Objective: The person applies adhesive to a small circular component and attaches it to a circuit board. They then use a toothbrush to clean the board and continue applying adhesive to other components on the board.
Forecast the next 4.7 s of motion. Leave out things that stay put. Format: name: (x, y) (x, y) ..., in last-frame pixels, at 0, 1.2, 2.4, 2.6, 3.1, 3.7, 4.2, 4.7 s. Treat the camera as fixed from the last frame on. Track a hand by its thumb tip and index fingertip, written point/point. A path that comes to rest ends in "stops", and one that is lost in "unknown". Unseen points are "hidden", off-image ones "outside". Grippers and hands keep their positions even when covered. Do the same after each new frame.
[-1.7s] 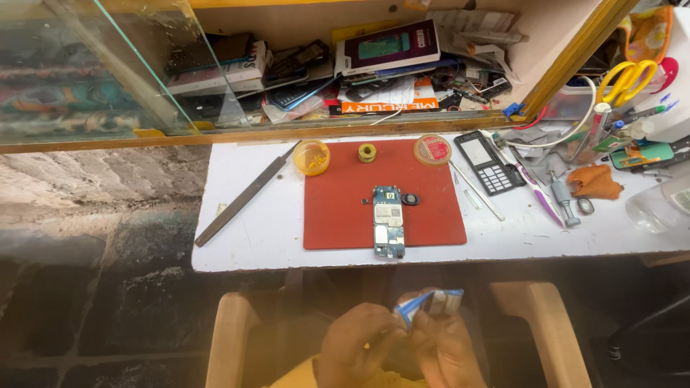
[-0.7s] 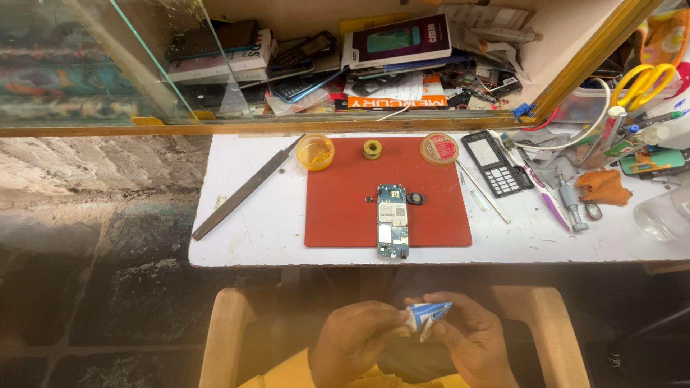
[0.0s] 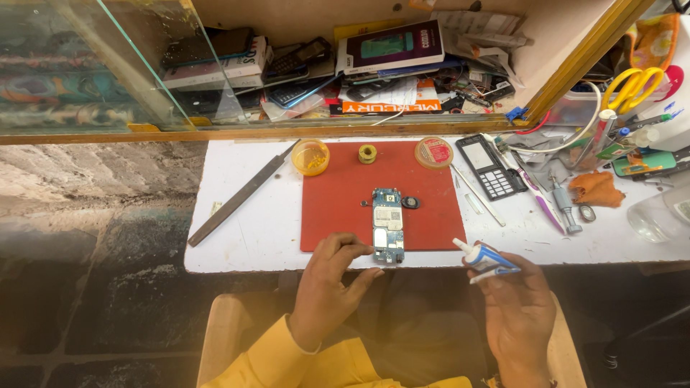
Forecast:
blue and white adhesive tube: (487, 261) (420, 263) (465, 214) (452, 196) (426, 194) (418, 194) stops
small white tube cap: hidden (397, 263) (294, 198) (279, 188) (279, 191) hidden hidden hidden
left hand: (380, 273)/(369, 250) (396, 273)/(388, 257) (291, 188)/(281, 194) stops
right hand: (494, 279)/(503, 257) (438, 274)/(431, 251) (469, 222)/(472, 207) (455, 204)/(458, 188) (431, 199)/(433, 187) (424, 198)/(426, 186) (420, 198)/(421, 185) (419, 197)/(419, 184)

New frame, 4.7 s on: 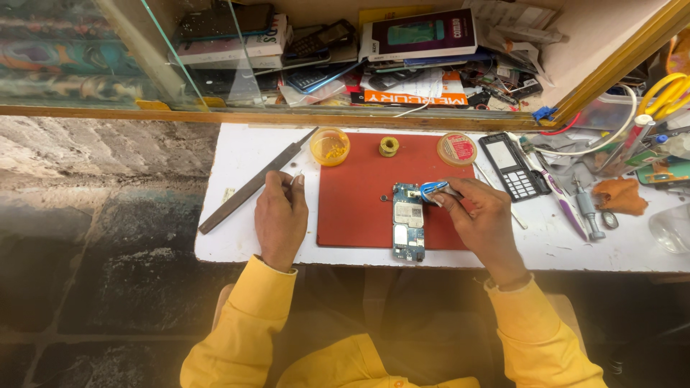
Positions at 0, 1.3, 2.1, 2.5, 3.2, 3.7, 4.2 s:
blue and white adhesive tube: (432, 191) (391, 224) (394, 241) (384, 236) (400, 262) stops
small white tube cap: hidden (359, 250) (415, 245) (468, 218) (428, 216) stops
left hand: (301, 178)/(290, 186) (396, 238)/(393, 232) (402, 252)/(392, 239) (387, 230)/(385, 201) (405, 256)/(413, 218) (407, 260)/(415, 219) (409, 263)/(416, 223)
right hand: (438, 195)/(439, 183) (390, 251)/(406, 224) (432, 244)/(420, 235) (472, 221)/(462, 199) (436, 223)/(433, 207) stops

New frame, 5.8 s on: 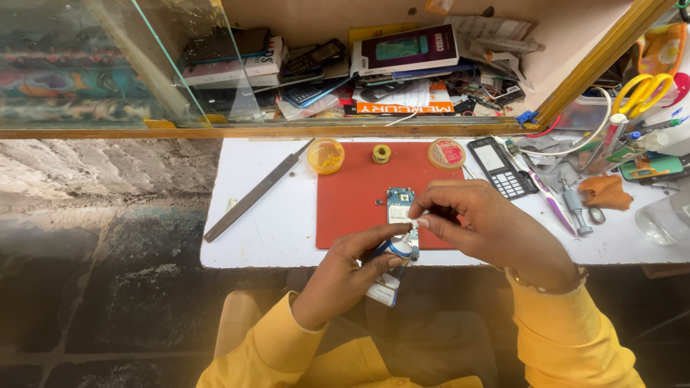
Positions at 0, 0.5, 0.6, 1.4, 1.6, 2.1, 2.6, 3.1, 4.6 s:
blue and white adhesive tube: (391, 267) (389, 267) (390, 268) (386, 265) (386, 264) (433, 257) (534, 146) stops
small white tube cap: (416, 222) (416, 221) (414, 223) (395, 229) (396, 229) (463, 221) (544, 121) stops
phone circuit board: (399, 213) (399, 213) (399, 213) (399, 213) (399, 213) (399, 213) (405, 224) (410, 221) (417, 218)
left hand: (398, 262)/(408, 227) (398, 261)/(407, 225) (397, 261)/(406, 228) (394, 264)/(389, 218) (397, 263)/(391, 218) (412, 271)/(398, 218) (403, 217)/(380, 184) (409, 216)/(390, 185) (403, 212)/(402, 185)
right hand: (424, 223)/(417, 218) (423, 224)/(418, 217) (421, 224)/(416, 217) (395, 230)/(401, 243) (398, 228)/(407, 246) (448, 225)/(447, 230) (546, 127)/(565, 129) (423, 215)/(428, 193) (416, 214)/(416, 190)

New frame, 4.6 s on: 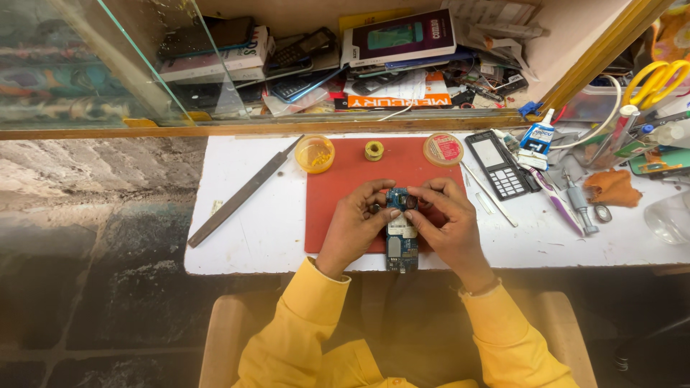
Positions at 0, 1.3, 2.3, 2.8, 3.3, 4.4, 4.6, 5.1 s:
right hand: (409, 215)/(409, 190) (407, 211)/(410, 192) (408, 213)/(409, 194) (421, 207)/(422, 192) (417, 206)/(415, 203) stops

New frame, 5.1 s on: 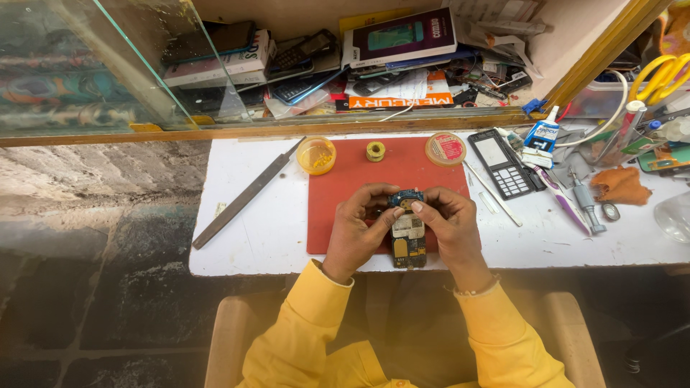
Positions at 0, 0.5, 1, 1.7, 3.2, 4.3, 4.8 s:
phone circuit board: (408, 228) (407, 229) (407, 230) (406, 235) (401, 242) (402, 252) (402, 250)
small black oval speaker: (409, 204) (408, 203) (407, 204) (407, 210) (404, 219) stops
left hand: (400, 211)/(395, 191) (404, 219)/(396, 189) (401, 218)/(394, 189) (400, 221)/(391, 195) (400, 232)/(393, 203) (391, 231)/(393, 213) (397, 231)/(394, 213)
right hand: (417, 205)/(414, 205) (413, 205)/(414, 205) (415, 207)/(413, 205) (413, 222)/(412, 206) (418, 226)/(413, 209) (410, 229)/(408, 223) (411, 225)/(408, 222)

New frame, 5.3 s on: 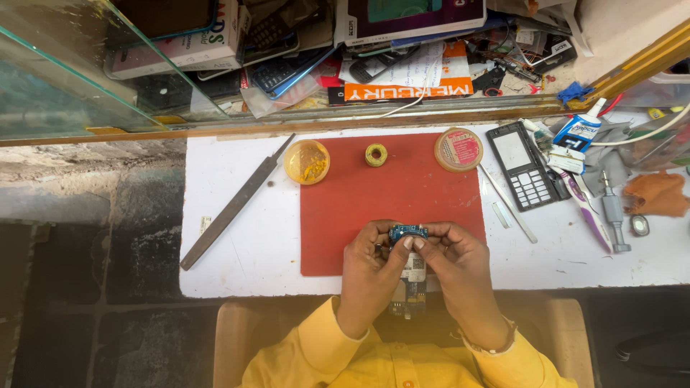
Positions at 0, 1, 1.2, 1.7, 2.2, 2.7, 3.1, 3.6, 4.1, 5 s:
phone circuit board: (411, 271) (412, 260) (412, 245) (409, 231) (400, 227) (395, 218) (394, 213) (397, 210) (399, 211) (400, 215)
small black oval speaker: (412, 240) (418, 230) (417, 215) (413, 199) (404, 196) (397, 187) (398, 183) (400, 178) (404, 181) (404, 186)
black plastic speaker housing: (560, 186) (560, 186) (560, 186) (560, 186) (560, 186) (560, 186) (572, 181) (560, 192) (493, 223) (462, 217)
left hand: (410, 239)/(402, 230) (395, 234)/(393, 212) (384, 230)/(380, 205) (403, 231)/(379, 184) (396, 225)/(384, 186) (392, 216)/(377, 179) (391, 210)/(379, 174) (393, 207)/(379, 166) (396, 210)/(381, 169) (396, 214)/(383, 171)
right hand: (420, 241)/(417, 234) (426, 232)/(422, 222) (425, 218)/(423, 205) (424, 205)/(423, 187) (444, 226)/(445, 210) (566, 190)/(574, 179) (564, 187)/(573, 186) (586, 199)/(565, 190) (519, 217)/(508, 216) (468, 214)/(473, 198)

